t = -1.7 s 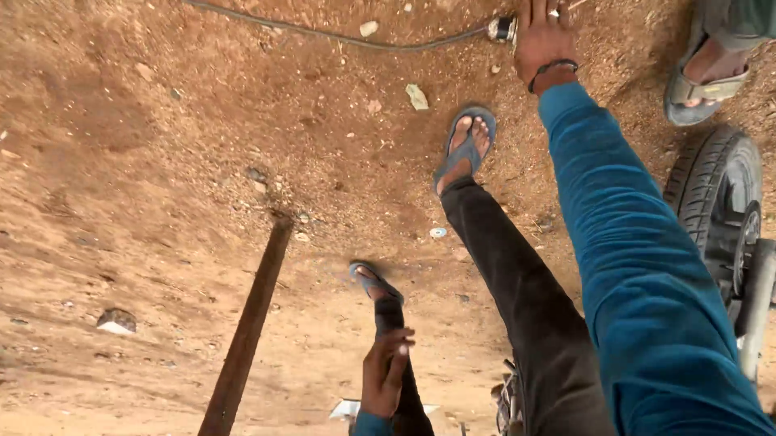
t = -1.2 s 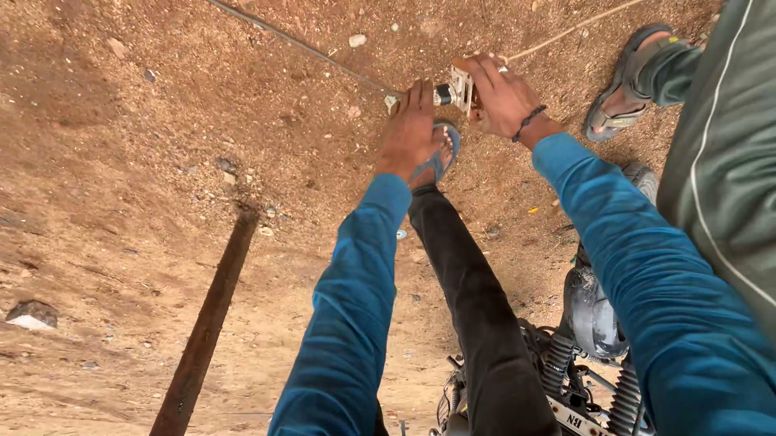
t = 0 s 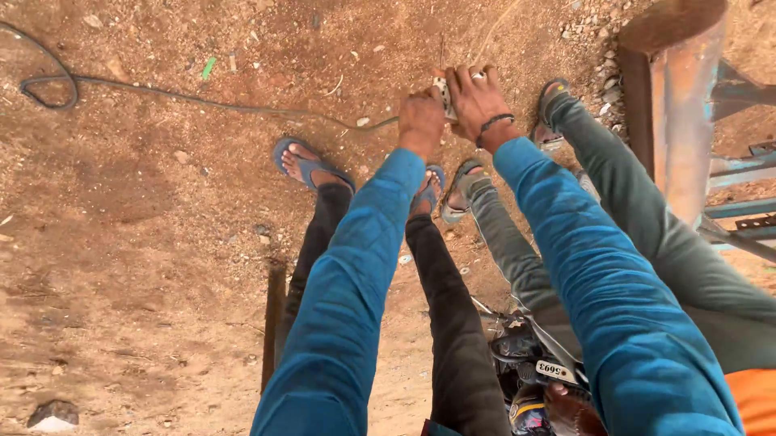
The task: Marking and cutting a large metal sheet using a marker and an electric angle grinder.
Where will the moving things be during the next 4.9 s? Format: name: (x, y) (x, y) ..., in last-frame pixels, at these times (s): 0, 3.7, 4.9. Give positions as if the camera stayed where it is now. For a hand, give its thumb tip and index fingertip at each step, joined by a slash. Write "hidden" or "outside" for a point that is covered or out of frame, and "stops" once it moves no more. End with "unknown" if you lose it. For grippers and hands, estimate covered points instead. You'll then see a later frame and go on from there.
orange and white extension socket box: (446, 97) hidden outside
right hand: (456, 125)/(445, 74) outside outside

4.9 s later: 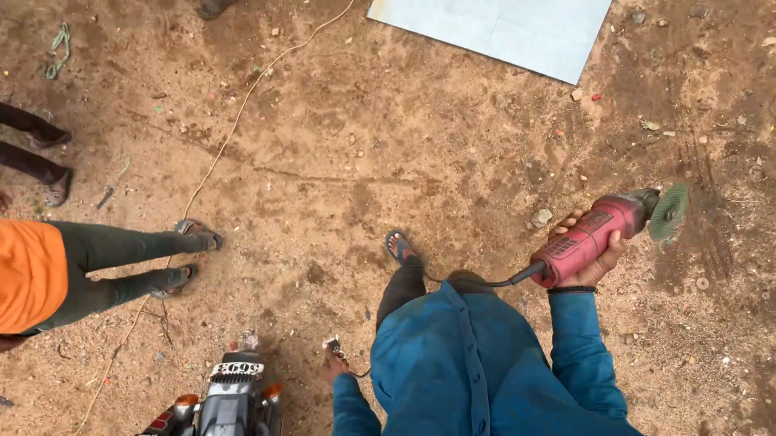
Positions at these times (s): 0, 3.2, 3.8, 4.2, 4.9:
red angle grinder: (600, 235) outside outside outside (438, 2)
orange and white extension socket box: (331, 348) hidden outside outside hidden
right hand: (619, 238)/(586, 215) outside outside outside (503, 50)/(497, 59)

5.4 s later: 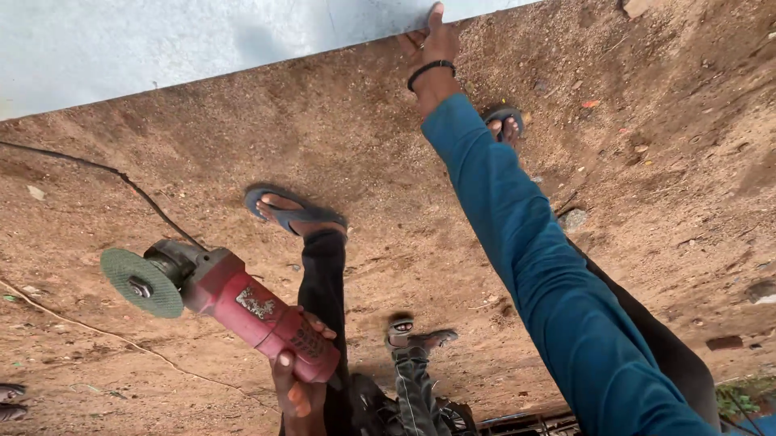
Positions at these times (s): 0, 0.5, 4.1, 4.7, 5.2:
red angle grinder: (230, 303) (365, 250) (259, 17) stops
large metal sheet with curved cutout: (194, 36) outside outside stops
black and red marker: hidden hidden hidden (391, 130) (468, 111)
yellow-handled hand tool: hidden hidden outside (361, 176) (353, 190)
left hand: (287, 355)/(300, 310) (383, 315)/(369, 278) (356, 214)/(362, 210) (347, 213)/(348, 201) (381, 178)/(356, 171)
right hand: (440, 8)/(426, 12) outside outside (387, 121)/(398, 128) (464, 115)/(470, 118)

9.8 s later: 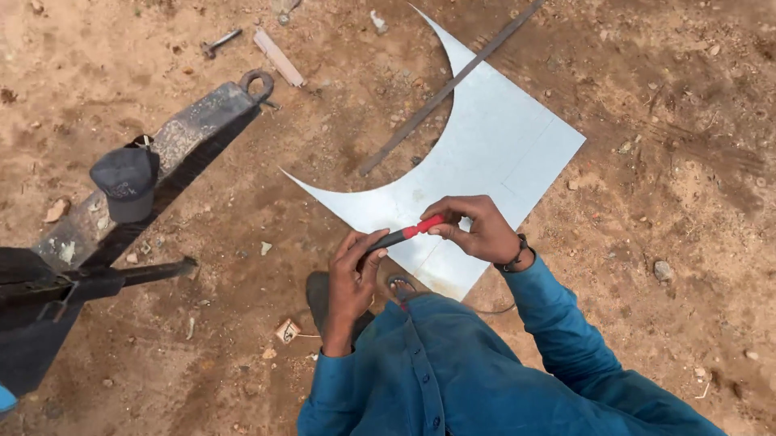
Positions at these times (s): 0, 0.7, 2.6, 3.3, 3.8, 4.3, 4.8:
red angle grinder: (484, 227) (484, 227) (467, 249) (413, 247) (405, 265) (417, 284) (427, 299)
black and red marker: (394, 237) (345, 239) hidden hidden (475, 346) stops
red marker cap: (430, 223) (364, 254) hidden hidden (469, 339) stops
left hand: (389, 249)/(388, 228) (211, 188)/(226, 172) (379, 207)/(376, 207) (396, 251)/(412, 254) (390, 272)/(406, 277) (391, 259)/(395, 260) (385, 229)/(391, 228)
right hand: (431, 231)/(426, 215) (256, 214)/(267, 203) (461, 245)/(462, 252) (428, 272)/(436, 263) (411, 285)/(432, 281) (403, 288)/(417, 295) (399, 271)/(414, 274)

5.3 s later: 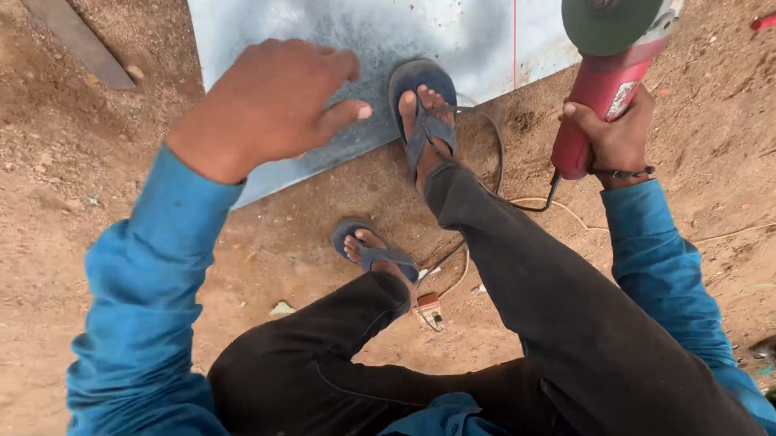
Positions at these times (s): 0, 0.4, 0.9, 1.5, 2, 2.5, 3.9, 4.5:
red angle grinder: (610, 79) (671, 107) (577, 159) (545, 146) (544, 143) (542, 140) (542, 138) (543, 134)
left hand: (362, 124)/(345, 94) (312, 112)/(318, 67) (405, 155)/(427, 145) (391, 199)/(416, 186) (396, 190)/(414, 179) (393, 189)/(412, 176) (391, 186)/(410, 173) (388, 188)/(405, 177)
right hand: (566, 116)/(582, 96) (631, 106)/(685, 58) (542, 179)/(564, 152) (527, 178)/(547, 151) (528, 175)/(548, 149) (527, 173)/(545, 146) (525, 169)/(542, 144) (524, 167)/(543, 143)

